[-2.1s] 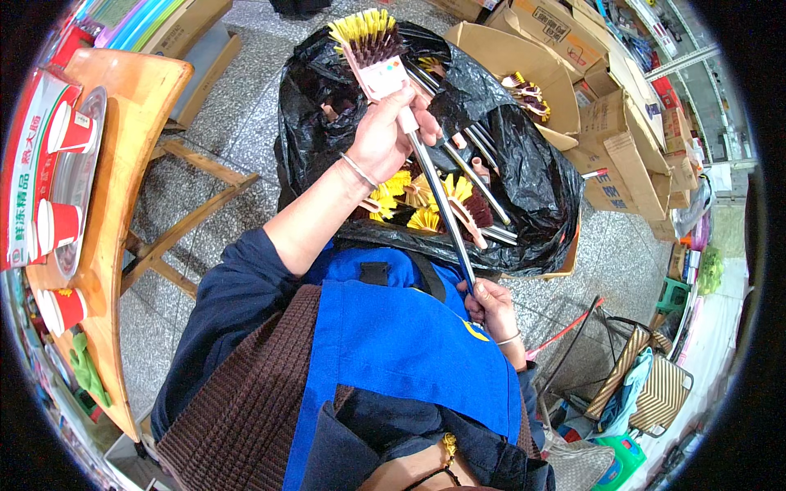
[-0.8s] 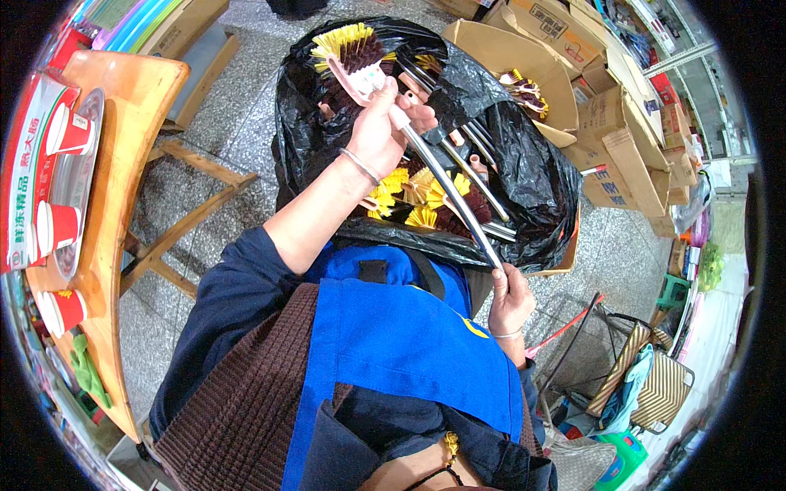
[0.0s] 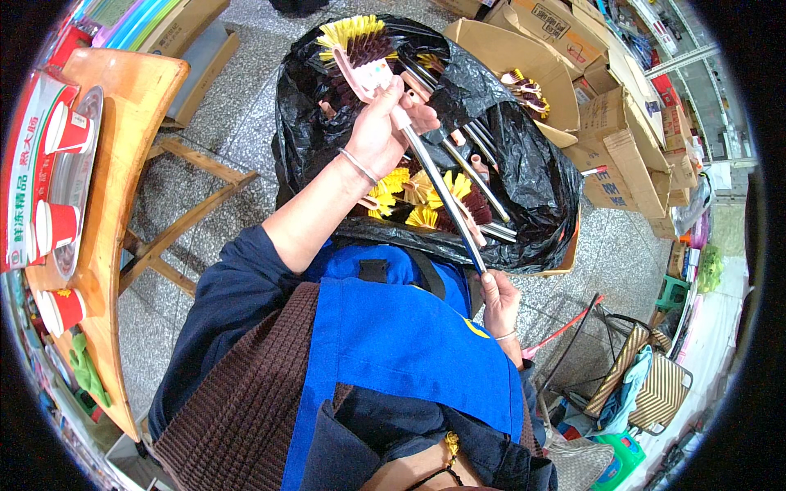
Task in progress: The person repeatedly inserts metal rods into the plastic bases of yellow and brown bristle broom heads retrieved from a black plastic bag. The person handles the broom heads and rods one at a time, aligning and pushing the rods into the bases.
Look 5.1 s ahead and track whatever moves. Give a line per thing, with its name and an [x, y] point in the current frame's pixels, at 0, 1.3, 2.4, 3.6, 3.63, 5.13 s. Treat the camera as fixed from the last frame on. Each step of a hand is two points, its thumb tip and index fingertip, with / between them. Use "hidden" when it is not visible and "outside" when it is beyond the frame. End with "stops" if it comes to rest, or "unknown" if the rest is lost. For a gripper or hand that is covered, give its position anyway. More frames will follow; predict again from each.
assembled brush with metal handle: [419, 147] [508, 71] stops
metal rod: [476, 180] [476, 180] [464, 164] [525, 215] [544, 221] [474, 234]
left hand: [389, 80]/[403, 102] [413, 177]/[425, 175] [390, 180]/[399, 176] [444, 225]/[459, 204] [444, 217]/[456, 197] [410, 103]/[428, 109]
right hand: [485, 273]/[477, 280] [524, 97]/[509, 90] [463, 174]/[466, 170] [613, 224]/[598, 203] [624, 235]/[611, 215] [469, 248]/[474, 222]

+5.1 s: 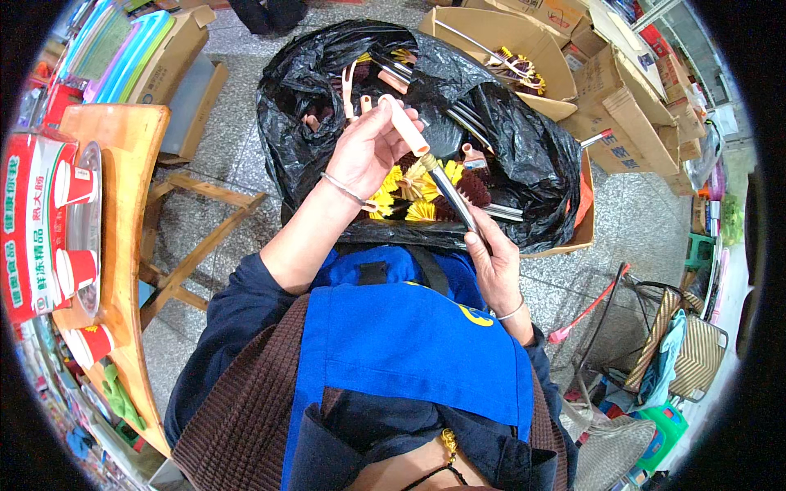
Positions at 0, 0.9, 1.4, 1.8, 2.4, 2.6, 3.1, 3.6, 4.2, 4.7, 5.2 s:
metal rod: [469, 221] [483, 223] [469, 224] [448, 157] [447, 166] [437, 174] [448, 199] [457, 199] [565, 233] [553, 239] [554, 258]
pink plastic handle cap: [407, 126] [415, 133] [421, 117] [310, 74] [338, 77] [331, 88] [275, 83] [396, 172] [423, 144] [429, 148] [430, 158]
left hand: [380, 102]/[401, 104] [396, 112]/[402, 106] [411, 107]/[424, 100] [303, 66]/[316, 64] [312, 65]/[335, 56] [290, 49]/[316, 46] [234, 45]/[242, 61] [424, 119]/[432, 123] [395, 105]/[405, 108] [395, 109]/[410, 115] [403, 128]/[419, 134]
right hand: [468, 236]/[469, 208] [476, 225]/[484, 201] [465, 230]/[462, 212] [518, 237]/[537, 202] [512, 242]/[518, 234] [505, 250]/[514, 244] [487, 266]/[488, 258] [478, 266]/[479, 262] [554, 223]/[555, 209] [524, 228]/[529, 213] [520, 229]/[525, 218]

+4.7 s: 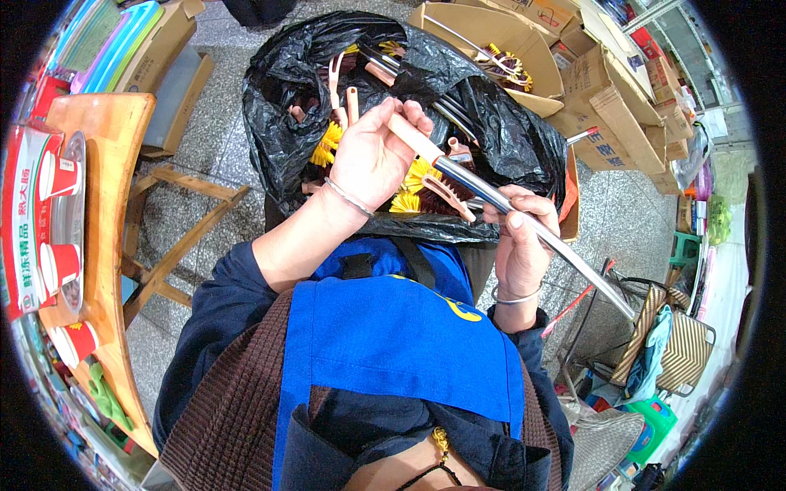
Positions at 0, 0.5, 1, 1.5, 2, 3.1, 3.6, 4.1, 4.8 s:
metal rod: [540, 230] [542, 249] [581, 204] [561, 170] [540, 175] [539, 217] [529, 213] [484, 199] [460, 207]
pink plastic handle cap: [415, 139] [417, 148] [444, 207] [471, 255] [458, 250] [494, 321] [493, 319] hidden hidden
yellow and brown brush head: [461, 152] [461, 152] [461, 152] [461, 152] [461, 152] [456, 156] [440, 106] [407, 135] [427, 139]
left hand: [382, 99]/[397, 105] [390, 117]/[406, 123] [445, 189]/[462, 218] [485, 272]/[454, 285] [481, 263]/[459, 271] [451, 158]/[449, 150] [417, 94]/[404, 88] [376, 156]/[375, 155] [406, 141]/[402, 152]
right hand: [511, 218]/[516, 203] [507, 220]/[512, 209] [556, 194]/[545, 182] [624, 105]/[605, 103] [606, 104]/[586, 111] [527, 241]/[513, 243] [514, 236]/[506, 240] [475, 237]/[473, 242] [457, 250]/[461, 250]

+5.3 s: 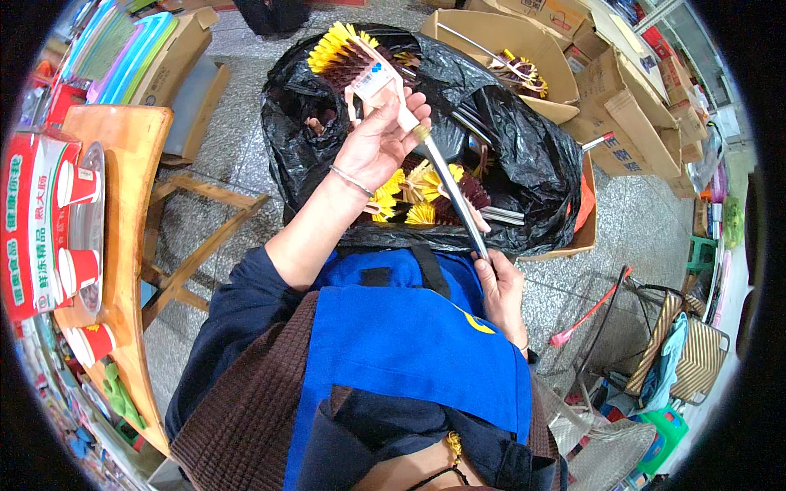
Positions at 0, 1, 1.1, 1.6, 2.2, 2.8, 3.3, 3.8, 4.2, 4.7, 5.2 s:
metal rod: [464, 215] [477, 217] [480, 220] [459, 221] [458, 218] [463, 223] [480, 226] [477, 229] stops
yellow and brown brush head: [362, 71] [363, 81] [364, 82] [368, 75] [373, 75] [389, 64] [389, 80] [411, 115] [407, 106] [358, 111] [362, 110]
left hand: [389, 97]/[408, 93] [391, 102]/[409, 102] [392, 104]/[409, 103] [398, 106]/[409, 103] [402, 108]/[416, 106] [412, 107]/[428, 104] [413, 116]/[423, 114] [423, 143]/[430, 142] [417, 128]/[421, 130] [407, 121]/[417, 110] [398, 118]/[409, 115]
right hand: [479, 262]/[479, 258] [489, 254]/[501, 241] [493, 253]/[506, 241] [474, 264]/[471, 253] [472, 262]/[470, 251] [475, 253]/[465, 245] [482, 242]/[488, 217] [478, 249]/[481, 231] stops

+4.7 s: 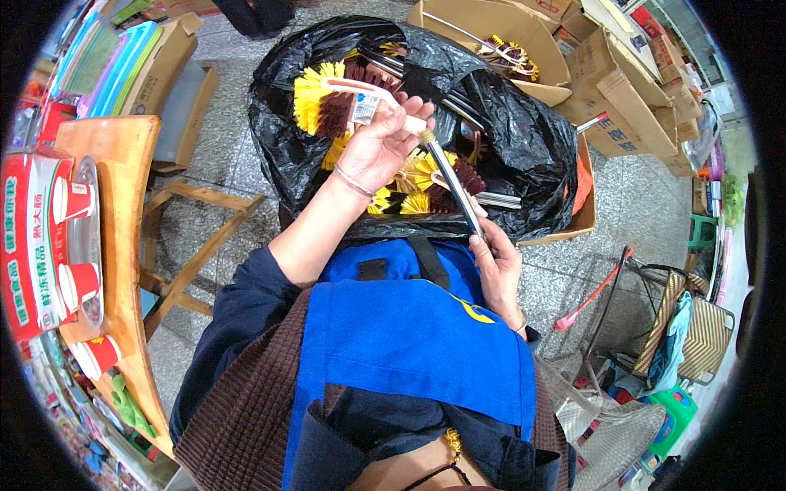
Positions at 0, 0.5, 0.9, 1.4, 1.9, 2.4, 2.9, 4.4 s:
metal rod: [470, 218] [472, 221] [483, 220] [488, 224] [493, 227] [472, 230] [468, 234] [485, 224]
pink plastic handle cap: hidden hidden [542, 311] [548, 316] [558, 319] hidden hidden [552, 321]
yellow and brown brush head: [344, 103] [346, 102] [350, 101] [354, 104] [365, 105] [366, 99] [379, 95] [378, 87]
left hand: [395, 110]/[405, 99] [385, 108]/[397, 104] [393, 112]/[400, 112] [410, 125]/[412, 123] [415, 130]/[415, 129] [418, 131]/[421, 129] [423, 135]/[432, 134] [427, 102]/[439, 115]
right hand: [472, 239]/[476, 222] [473, 240]/[478, 222] [485, 239]/[492, 218] [491, 243]/[495, 225] [491, 242]/[499, 225] [475, 247]/[477, 232] [476, 244]/[464, 236] [466, 209]/[476, 181]

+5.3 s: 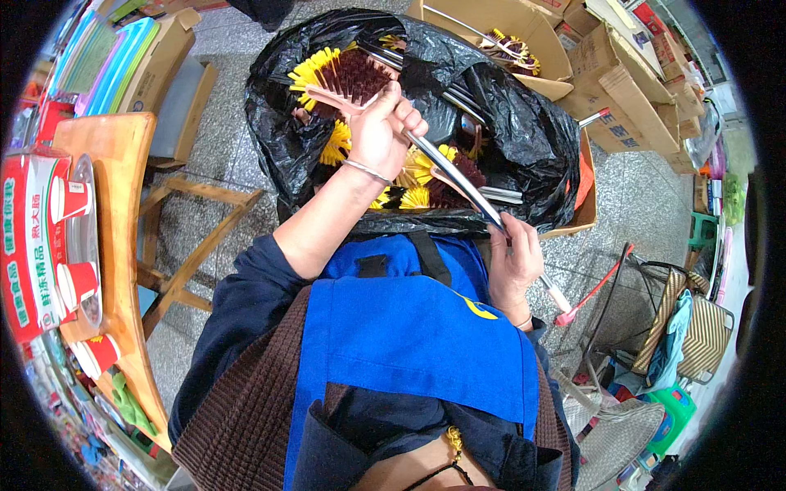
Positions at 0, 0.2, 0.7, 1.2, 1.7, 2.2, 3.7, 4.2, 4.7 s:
metal rod: [491, 215] [479, 217] [464, 224] [479, 218] [461, 226] [488, 210] [464, 214] [458, 203] [481, 203]
pink plastic handle cap: [559, 298] [541, 306] [544, 307] [547, 307] [554, 306] [560, 306] hidden hidden [551, 303]
yellow and brown brush head: [343, 83] [345, 76] [346, 71] [340, 87] [369, 58] [353, 83] [384, 43] [371, 43] [339, 59]
left hand: [388, 76]/[393, 100] [393, 78]/[400, 103] [390, 81]/[392, 107] [382, 88]/[391, 100] [407, 80]/[408, 109] [406, 91]/[411, 105] [395, 74]/[428, 77] [386, 67]/[430, 74] [382, 68]/[388, 94]
right hand: [492, 229]/[507, 213] [481, 235]/[488, 222] [473, 239]/[470, 238] [480, 231]/[490, 220] [474, 242]/[454, 251] [489, 225]/[497, 206] [478, 231]/[457, 247] [471, 239]/[461, 237] [497, 238]/[507, 224]

